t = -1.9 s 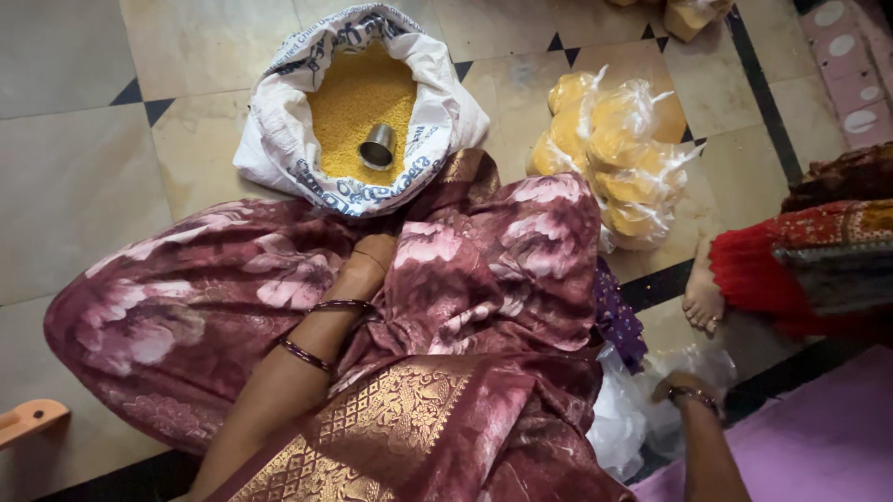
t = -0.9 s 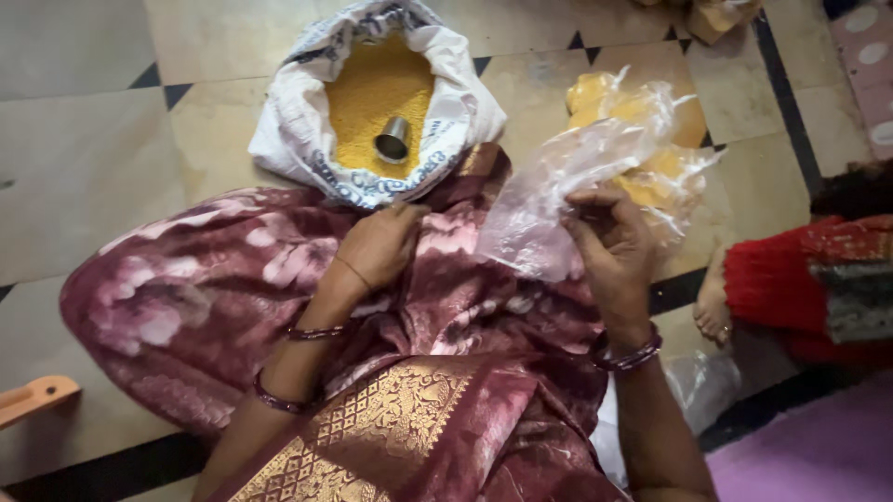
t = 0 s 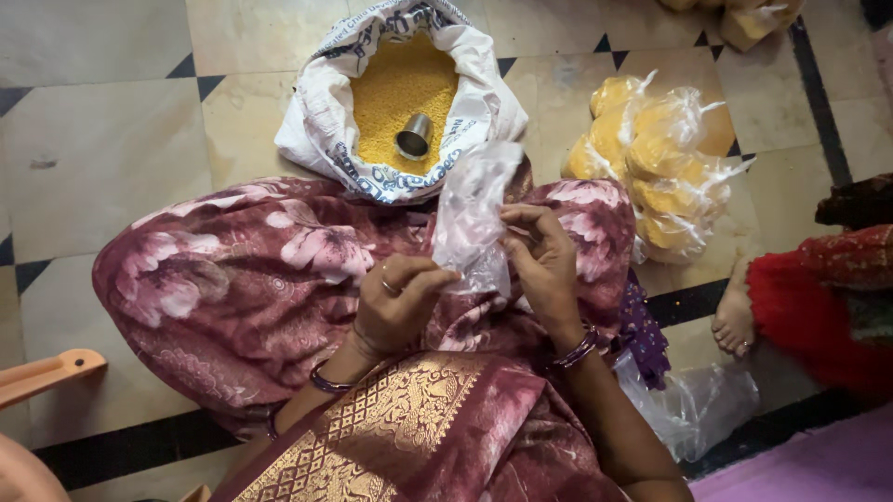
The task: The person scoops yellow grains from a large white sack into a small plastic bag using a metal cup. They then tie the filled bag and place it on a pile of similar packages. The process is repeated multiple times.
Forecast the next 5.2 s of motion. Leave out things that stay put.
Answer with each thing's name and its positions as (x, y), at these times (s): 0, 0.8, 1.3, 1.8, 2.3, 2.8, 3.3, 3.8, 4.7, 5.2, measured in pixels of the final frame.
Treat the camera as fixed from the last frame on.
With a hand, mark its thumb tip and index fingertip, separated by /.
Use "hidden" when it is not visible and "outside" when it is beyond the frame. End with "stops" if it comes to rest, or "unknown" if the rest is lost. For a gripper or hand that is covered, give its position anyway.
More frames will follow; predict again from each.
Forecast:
small clear plastic bag: (474, 220) (428, 191) (461, 216) (465, 206) (457, 218) (462, 221) (356, 48) (350, 38) (359, 36) (422, 61)
left hand: (444, 279)/(447, 275) (473, 268)/(463, 246) (434, 264)/(443, 229) (463, 267)/(475, 234) (465, 272)/(466, 231) (427, 238)/(431, 200) (327, 87)/(289, 7) (340, 80)/(311, 15) (333, 64)/(310, 3) (389, 79)/(379, 18)
right hand: (503, 235)/(505, 213) (474, 244)/(503, 187) (442, 262)/(468, 204) (465, 253)/(468, 219) (463, 256)/(455, 230) (441, 245)/(430, 221) (488, 179)/(484, 161) (470, 130)/(443, 106) (417, 107)/(415, 111) (419, 120)/(420, 113)

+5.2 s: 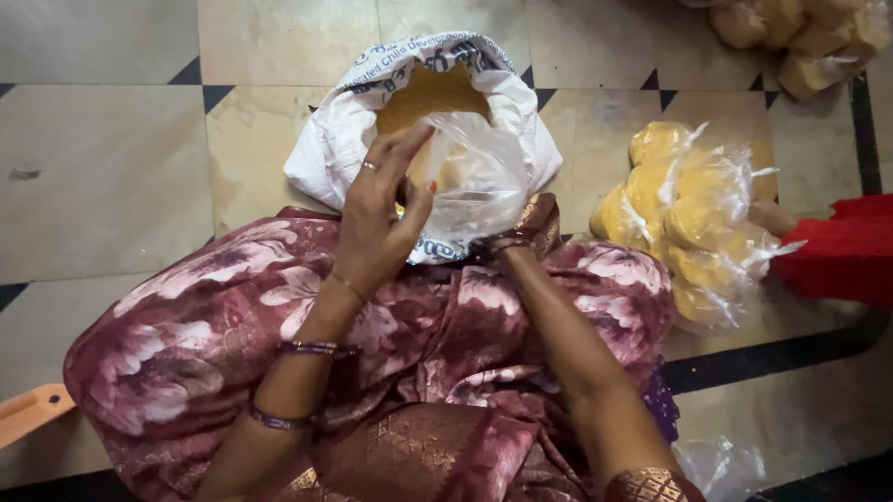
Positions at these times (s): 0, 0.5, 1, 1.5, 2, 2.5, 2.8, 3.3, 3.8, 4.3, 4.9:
small clear plastic bag: (469, 177) (431, 170) (441, 148) (411, 174) (417, 171) (408, 178) (415, 195) (429, 196) stops
small metal cup: hidden hidden (523, 142) (541, 134) (433, 214) (433, 201) (451, 184) (459, 172) (466, 162) (472, 154) (485, 171)
left hand: (427, 190)/(423, 125) (405, 181)/(387, 122) (394, 188)/(379, 145) (375, 191)/(370, 140) (392, 192)/(398, 148) (393, 197)/(401, 151) (396, 196)/(399, 151) (397, 206)/(399, 149) (406, 202)/(396, 148) (408, 202)/(396, 150) (401, 199)/(394, 147)
right hand: (446, 177)/(447, 167) (460, 168)/(470, 162) (519, 167)/(527, 159) (543, 166)/(557, 150) (446, 214)/(450, 204) (438, 169)/(442, 185) (456, 151)/(461, 164) (451, 177)/(460, 179) (440, 172)/(460, 176) (463, 162)/(481, 165) (494, 185)/(499, 181)

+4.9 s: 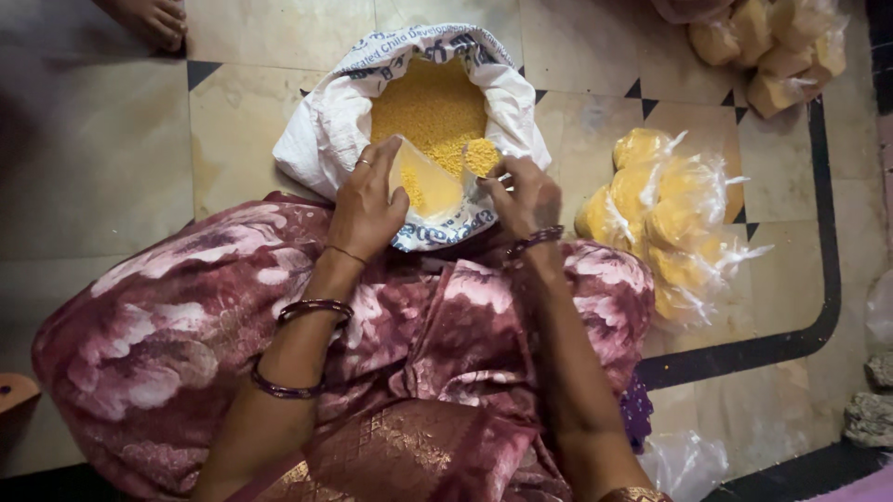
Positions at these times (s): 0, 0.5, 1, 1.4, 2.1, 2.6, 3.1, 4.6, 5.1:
small clear plastic bag: (426, 181) (411, 179) (406, 162) (402, 177) (420, 178) (418, 180) (413, 176) (417, 178) (425, 187)
small metal cup: (480, 165) (456, 201) (429, 206) (446, 191) (450, 151) (452, 129) (487, 137) (444, 145) (444, 145)
left hand: (398, 187)/(394, 133) (386, 182)/(391, 136) (384, 179)/(390, 133) (381, 180)/(389, 133) (387, 182)/(388, 131) (392, 181)/(388, 130) (382, 177)/(385, 134) (381, 177)/(393, 135) (365, 161)/(384, 156)
right hand: (489, 180)/(494, 176) (477, 199)/(480, 190) (443, 173)/(440, 182) (465, 150)/(448, 173) (448, 144)/(467, 156) (448, 137)/(463, 140) (502, 159)/(507, 147) (464, 155)/(477, 143) (505, 173)/(512, 172)

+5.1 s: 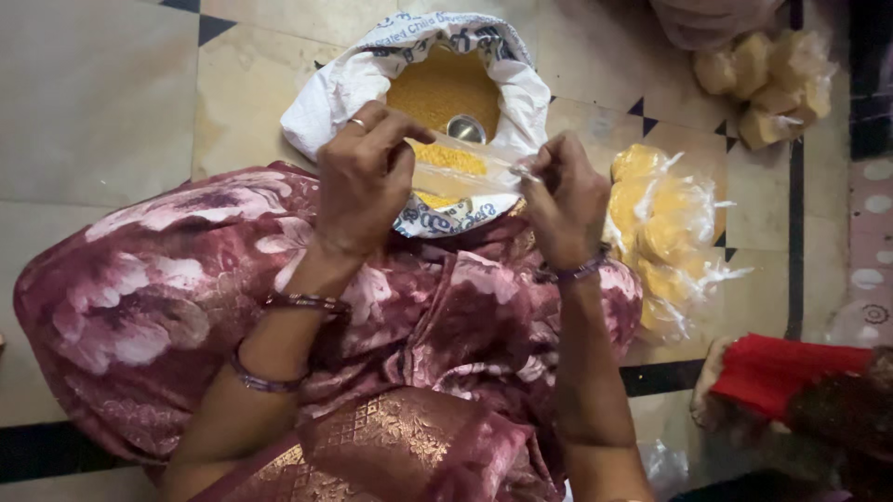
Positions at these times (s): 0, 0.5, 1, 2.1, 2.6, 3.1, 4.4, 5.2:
small clear plastic bag: (458, 170) (499, 347) (456, 410) (446, 440) (440, 435) (436, 416) (411, 386) (416, 388)
left hand: (406, 136)/(425, 134) (445, 341)/(427, 328) (396, 460)/(395, 444) outside/(380, 494) (390, 497)/(380, 486) (375, 444)/(357, 422) (364, 438)/(333, 309) (361, 385)/(363, 383)
right hand: (533, 168)/(541, 167) (593, 354)/(600, 354) (538, 429)/(525, 423) (526, 469)/(537, 459) (509, 476)/(529, 461) (520, 450)/(542, 437) (520, 365)/(526, 339) (495, 382)/(488, 392)

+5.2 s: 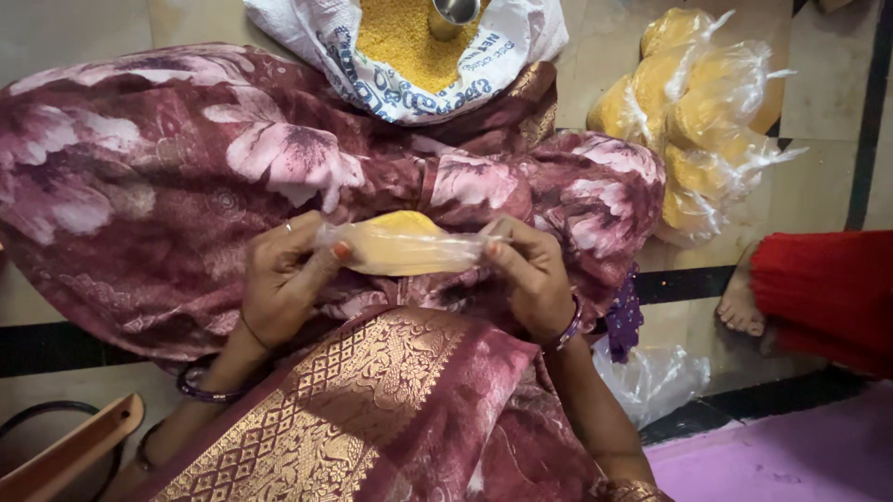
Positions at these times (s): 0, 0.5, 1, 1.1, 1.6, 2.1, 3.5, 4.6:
left hand: (344, 245)/(350, 247) (334, 253)/(341, 251) (315, 235)/(321, 224) (314, 241)/(334, 239) (272, 263)/(276, 260) (351, 264)/(357, 233) (315, 258)/(305, 254) (375, 243)/(403, 254)
right hand: (491, 244)/(484, 257) (504, 248)/(515, 242) (503, 227)/(512, 230) (505, 228)/(497, 229) (500, 239)/(482, 219) (491, 240)/(479, 212) (467, 233)/(464, 228) (427, 336)/(421, 323)

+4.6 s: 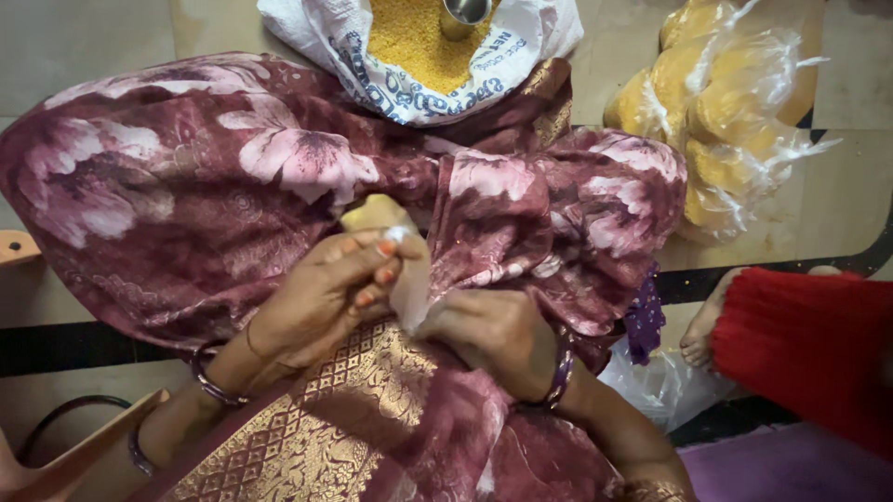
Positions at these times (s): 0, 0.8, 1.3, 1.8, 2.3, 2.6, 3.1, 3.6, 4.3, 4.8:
small clear plastic bag: (393, 248) (421, 246) (414, 245) (419, 249) (418, 245) (421, 247) (415, 246) (414, 249) (596, 207) (803, 140)
left hand: (382, 246)/(409, 257) (424, 290)/(410, 277) (421, 279)/(425, 249) (405, 274)/(402, 268) (417, 262)/(423, 265) (410, 251)/(416, 255) (392, 217)/(390, 227) (395, 237)/(393, 233) (397, 229)/(394, 227) (400, 227)/(399, 225)
right hand: (434, 337)/(428, 324) (442, 251)/(444, 253) (433, 254)/(428, 254) (441, 263)/(440, 243) (432, 268)/(447, 252) (440, 262)/(445, 254) (464, 262)/(457, 251) (426, 268)/(432, 237) (658, 207)/(661, 198) (840, 148)/(853, 153)

